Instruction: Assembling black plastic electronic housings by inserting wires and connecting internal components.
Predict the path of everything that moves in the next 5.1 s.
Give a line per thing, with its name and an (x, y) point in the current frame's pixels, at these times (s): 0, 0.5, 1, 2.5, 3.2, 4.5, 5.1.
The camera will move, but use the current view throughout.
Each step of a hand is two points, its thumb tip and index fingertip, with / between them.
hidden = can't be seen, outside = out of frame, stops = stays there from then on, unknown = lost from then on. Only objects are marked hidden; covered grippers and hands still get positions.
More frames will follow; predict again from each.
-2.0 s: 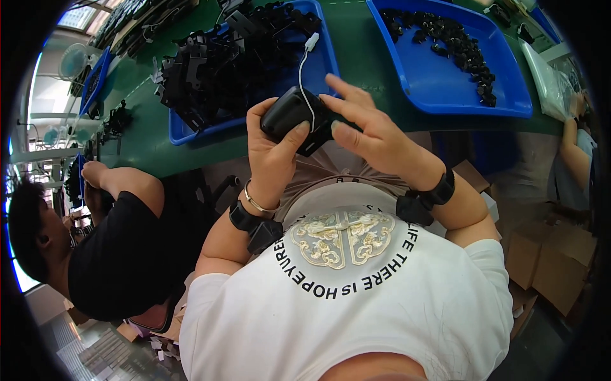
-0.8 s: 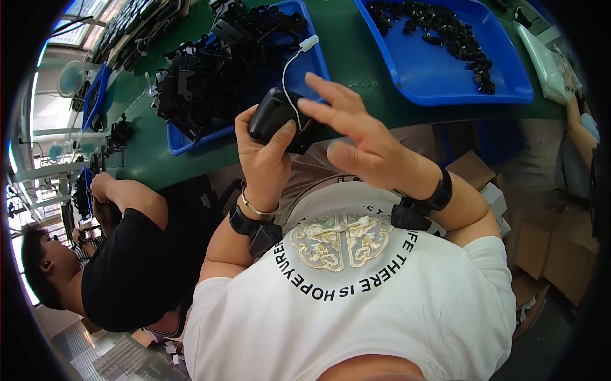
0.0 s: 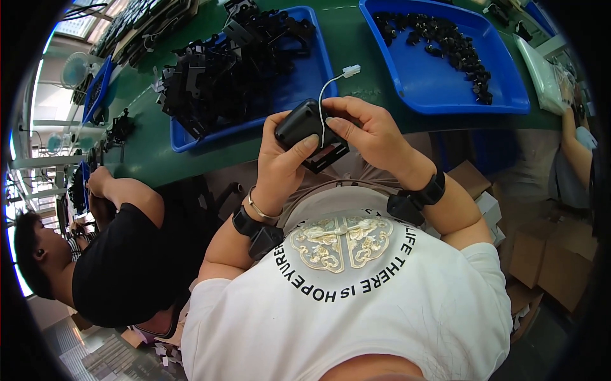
black housing with white wire and bracket: (306, 130) (310, 133) (328, 162) (306, 136) (313, 139) stops
small black knob screw: hidden hidden hidden (400, 83) (342, 136) stops
left hand: (313, 139)/(294, 114) (320, 143)/(303, 118) (330, 167)/(326, 139) (297, 142)/(301, 113) (309, 142)/(307, 113) (313, 146)/(295, 118) (316, 146)/(305, 110)
right hand: (331, 125)/(320, 108) (336, 129)/(328, 115) (381, 62)/(379, 54) (403, 93)/(397, 75) (344, 144)/(348, 130) (345, 139)/(346, 128) (343, 137)/(349, 122)

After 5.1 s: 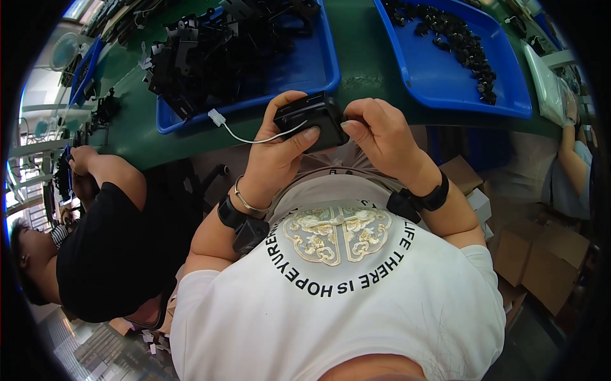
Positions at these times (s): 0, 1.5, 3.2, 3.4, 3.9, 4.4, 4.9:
black housing with white wire and bracket: (310, 123) (285, 105) (282, 102) (284, 103) (305, 110) (325, 117) (329, 112)
left hand: (314, 132)/(304, 93) (291, 110)/(276, 94) (296, 112)/(273, 95) (297, 112)/(275, 97) (310, 117)/(287, 92) (326, 135)/(315, 90) (296, 109)/(310, 90)
right hand: (344, 125)/(350, 108) (334, 138)/(307, 92) (324, 147)/(307, 93) (328, 135)/(315, 81) (351, 104)/(334, 77) (357, 109)/(344, 87) (361, 107)/(352, 80)

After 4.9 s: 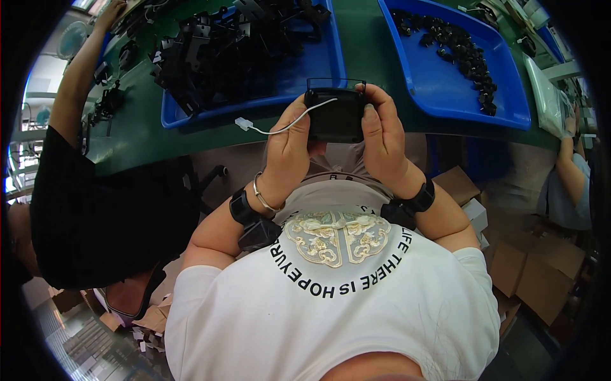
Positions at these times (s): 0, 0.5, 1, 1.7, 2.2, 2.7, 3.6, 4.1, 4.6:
black housing with white wire and bracket: (335, 114) (334, 110) (332, 107) (342, 85) outside outside stops
black housing with white wire: hidden hidden outside outside outside outside hidden (328, 143) (315, 199)
black metal bracket: hidden hidden hidden hidden hidden hidden hidden (360, 8) (357, 23)
left hand: (303, 109)/(317, 92) (303, 104)/(318, 90) (299, 102)/(317, 90) (300, 85)/(328, 68) (296, 178)/(310, 154) (284, 183)/(291, 174) (283, 177)/(289, 169) (324, 167)/(317, 104) (300, 185)/(314, 153)
right hand: (367, 111)/(359, 84) (367, 109)/(356, 83) (364, 104)/(353, 79) (379, 70)/(358, 48) outside outside outside (341, 171)/(322, 100) (364, 30)/(360, 13)

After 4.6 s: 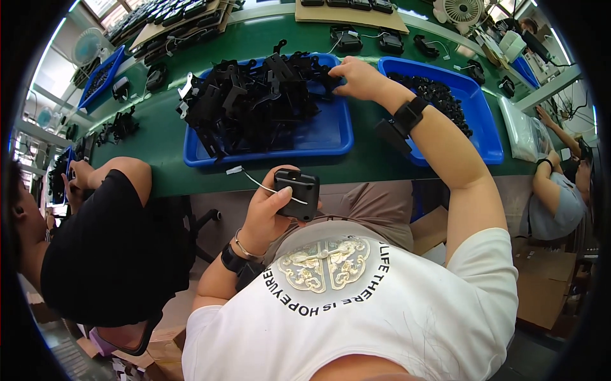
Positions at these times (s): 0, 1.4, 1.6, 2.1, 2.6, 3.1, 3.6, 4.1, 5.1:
black housing with white wire: (297, 194) (312, 187) (313, 185) (305, 164) (302, 170) (307, 179) (312, 185) (310, 185) (315, 184)
black metal bracket: (330, 80) (336, 191) (339, 188) (332, 184) (326, 193) (324, 203) (324, 210) (323, 207) (328, 206)
small black knob screw: hidden hidden hidden hidden hidden (401, 95) (350, 171) (338, 176) (343, 177)
left hand: (286, 187)/(297, 169) (304, 172)/(310, 163) (308, 170)/(313, 162) (310, 177)/(297, 145) (311, 186)/(295, 148) (315, 194)/(299, 153) (317, 203)/(308, 157) (319, 202)/(305, 156) (324, 202)/(311, 160)
right hand: (337, 85)/(334, 72) (349, 171)/(338, 173) (351, 168)/(341, 172) (344, 171)/(341, 164) (386, 123)/(390, 118) (402, 104)/(399, 94) (359, 176)/(353, 160) (344, 183)/(340, 168) (345, 174)/(345, 171)

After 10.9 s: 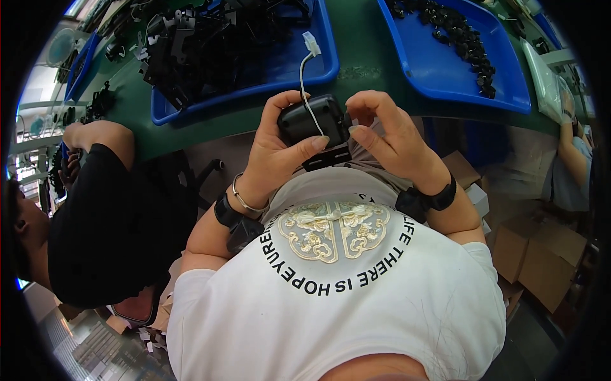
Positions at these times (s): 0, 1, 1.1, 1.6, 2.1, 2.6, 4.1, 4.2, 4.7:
black housing with white wire: (312, 123) (313, 136) (311, 130) (323, 128) (316, 134) (319, 134) (325, 133) (323, 130) (329, 138)
black metal bracket: (327, 159) (326, 169) (323, 164) (332, 163) (327, 166) (327, 166) (331, 167) (330, 165) (338, 169)
left hand: (326, 144)/(307, 99) (323, 149)/(309, 111) (321, 144)/(307, 106) (331, 139)/(320, 103) (325, 145)/(314, 111) (324, 144)/(313, 111) (337, 147)/(325, 110) (334, 144)/(322, 108) (333, 141)/(325, 121)
right hand: (347, 126)/(350, 118) (334, 128)/(342, 122) (345, 125)/(348, 122) (352, 125)/(357, 121) (343, 129)/(349, 127) (339, 130)/(351, 126) (342, 115)/(338, 115) stops

